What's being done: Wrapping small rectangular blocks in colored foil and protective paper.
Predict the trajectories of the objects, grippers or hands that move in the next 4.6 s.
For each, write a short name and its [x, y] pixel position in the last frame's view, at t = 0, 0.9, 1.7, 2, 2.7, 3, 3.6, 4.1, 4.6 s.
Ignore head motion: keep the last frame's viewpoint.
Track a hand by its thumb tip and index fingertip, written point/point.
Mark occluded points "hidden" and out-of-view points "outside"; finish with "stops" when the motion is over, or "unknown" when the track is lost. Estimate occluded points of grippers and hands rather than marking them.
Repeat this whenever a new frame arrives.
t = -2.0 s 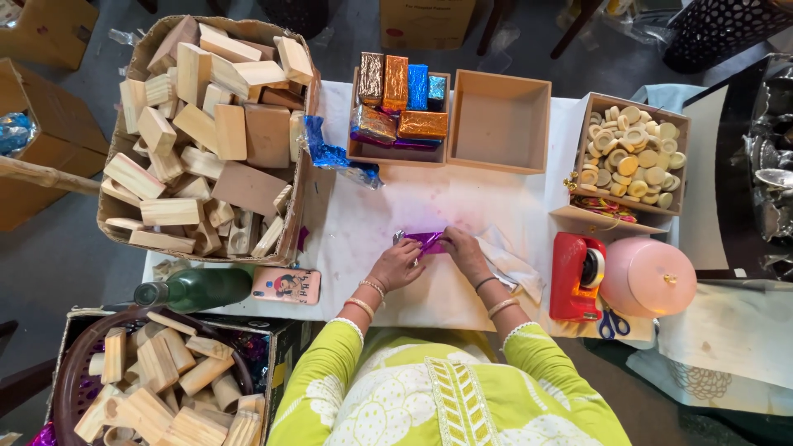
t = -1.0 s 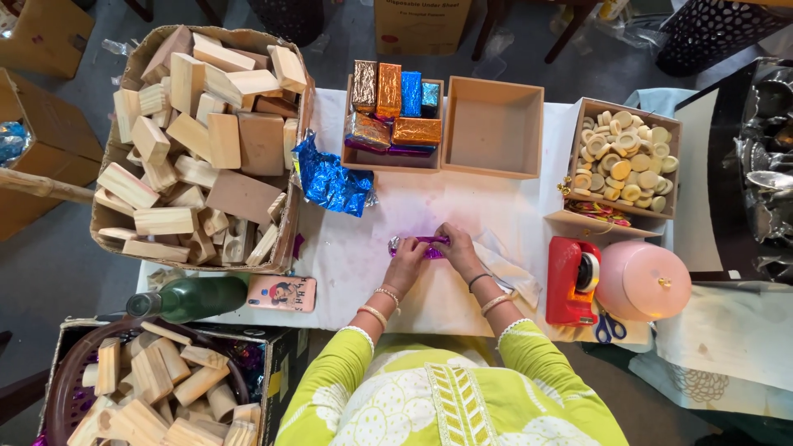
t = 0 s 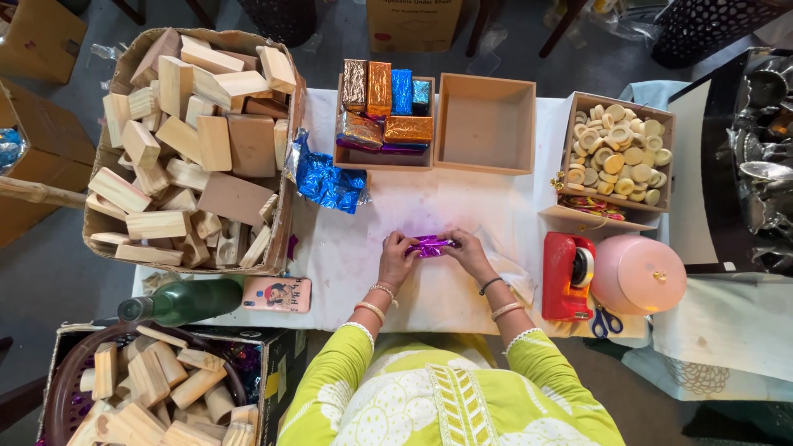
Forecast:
block wrapped in purple foil: [429, 247] [428, 245] [427, 244] [428, 243] [427, 243] [425, 245] [416, 247] stops
left hand: [419, 252]/[417, 243] [420, 246]/[417, 241] [424, 244]/[419, 240] [421, 247]/[422, 236] [418, 250]/[436, 237] [418, 249]/[428, 235] [409, 253]/[403, 247] [406, 251]/[403, 241] [402, 245]/[396, 248]
right hand: [442, 248]/[439, 237] [444, 237]/[452, 244] [443, 235]/[449, 234] [444, 232]/[449, 238] [451, 228]/[456, 225] [434, 237]/[439, 231] [426, 243]/[427, 234] stops

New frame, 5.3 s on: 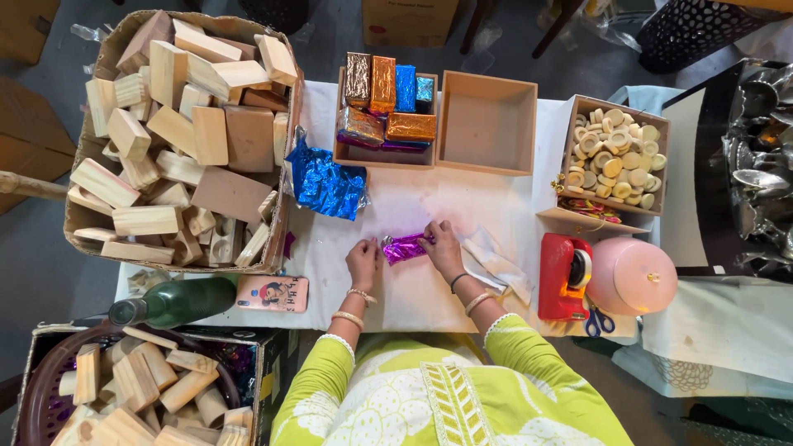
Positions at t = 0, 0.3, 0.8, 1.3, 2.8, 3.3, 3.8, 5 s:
left hand: [378, 239]/[380, 250] [388, 242]/[389, 240] [397, 262]/[385, 242] [384, 256]/[378, 238] [397, 243]/[395, 239] [413, 260]/[419, 242] [412, 257]/[420, 240] [410, 256]/[413, 251]
right hand: [419, 241]/[428, 234] [418, 241]/[427, 234] [419, 239]/[428, 233] [419, 238]/[429, 233] [420, 239]/[422, 230] [420, 237]/[423, 229] [430, 246]/[427, 233] [436, 248]/[432, 242]

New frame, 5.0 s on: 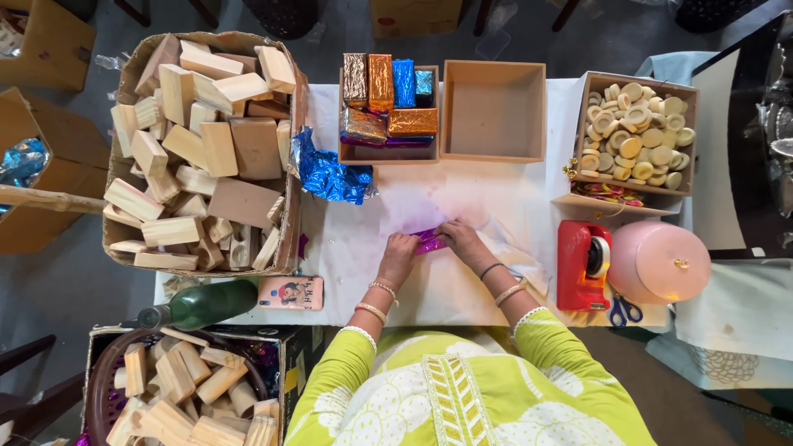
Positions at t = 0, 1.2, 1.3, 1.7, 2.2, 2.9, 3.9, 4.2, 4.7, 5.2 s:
left hand: [415, 247]/[418, 242] [415, 246]/[430, 238] [415, 247]/[429, 237] [414, 247]/[430, 235] [415, 246]/[429, 238] [398, 238]/[395, 235] [428, 261]/[433, 246] stops
right hand: [441, 238]/[437, 232] [437, 231]/[437, 228] [438, 231]/[441, 228] [452, 230]/[456, 224] [435, 232]/[434, 225] [428, 239]/[427, 232] [429, 237]/[430, 230] [433, 232]/[433, 227] [450, 215]/[443, 220] [580, 285]/[571, 286]

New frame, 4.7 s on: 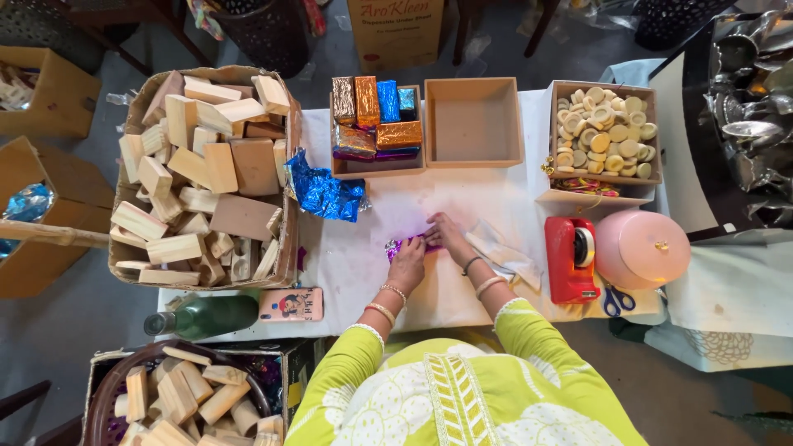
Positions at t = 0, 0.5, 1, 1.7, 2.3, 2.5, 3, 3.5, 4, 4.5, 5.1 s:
right hand: [437, 218]/[431, 224] [563, 272]/[555, 274] [585, 281]/[585, 281] [581, 288]/[583, 286] [580, 296]/[592, 291] [577, 299]/[584, 300] [535, 319]/[536, 318] [434, 244]/[438, 240] [422, 237]/[423, 235] [422, 237]/[427, 225] [434, 223]/[439, 219]

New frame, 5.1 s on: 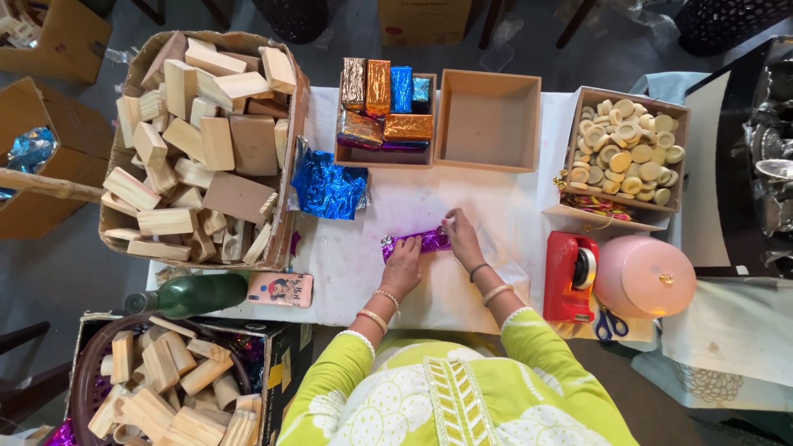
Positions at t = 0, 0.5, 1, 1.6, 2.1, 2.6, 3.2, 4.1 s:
block wrapped in purple foil: [415, 244] [430, 241] [438, 244] stops
left hand: [417, 264]/[419, 235] [427, 255]/[421, 227] [446, 260]/[427, 237] [447, 244]/[443, 233] [443, 240]/[445, 233] [441, 250]/[429, 239] [442, 247]/[441, 242] [439, 262]/[450, 246]
right hand: [443, 222]/[449, 218] [464, 266]/[464, 265] [443, 249]/[448, 228] [450, 250]/[451, 230] [454, 247]/[459, 229] [452, 247]/[457, 231] [453, 245]/[454, 231] [451, 229]/[449, 224]

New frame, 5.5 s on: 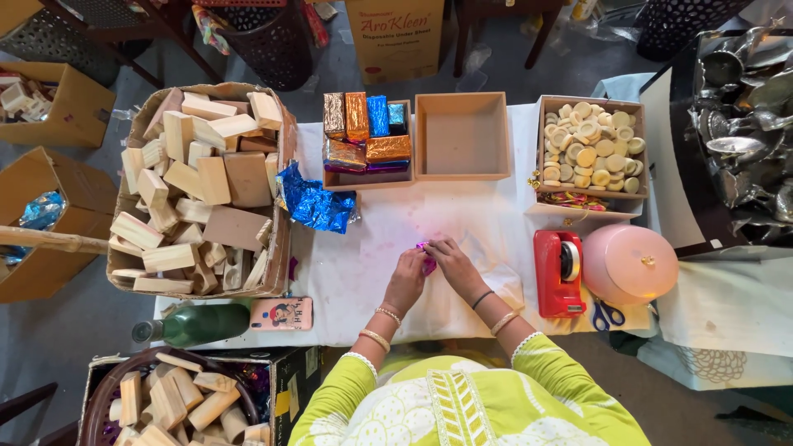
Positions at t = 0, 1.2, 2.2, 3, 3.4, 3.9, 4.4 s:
right hand: [438, 261]/[425, 246] [507, 283]/[507, 264] [583, 296]/[584, 297] [571, 312]/[574, 313] [572, 312]/[572, 312] [512, 308]/[516, 308] [432, 242]/[438, 240]

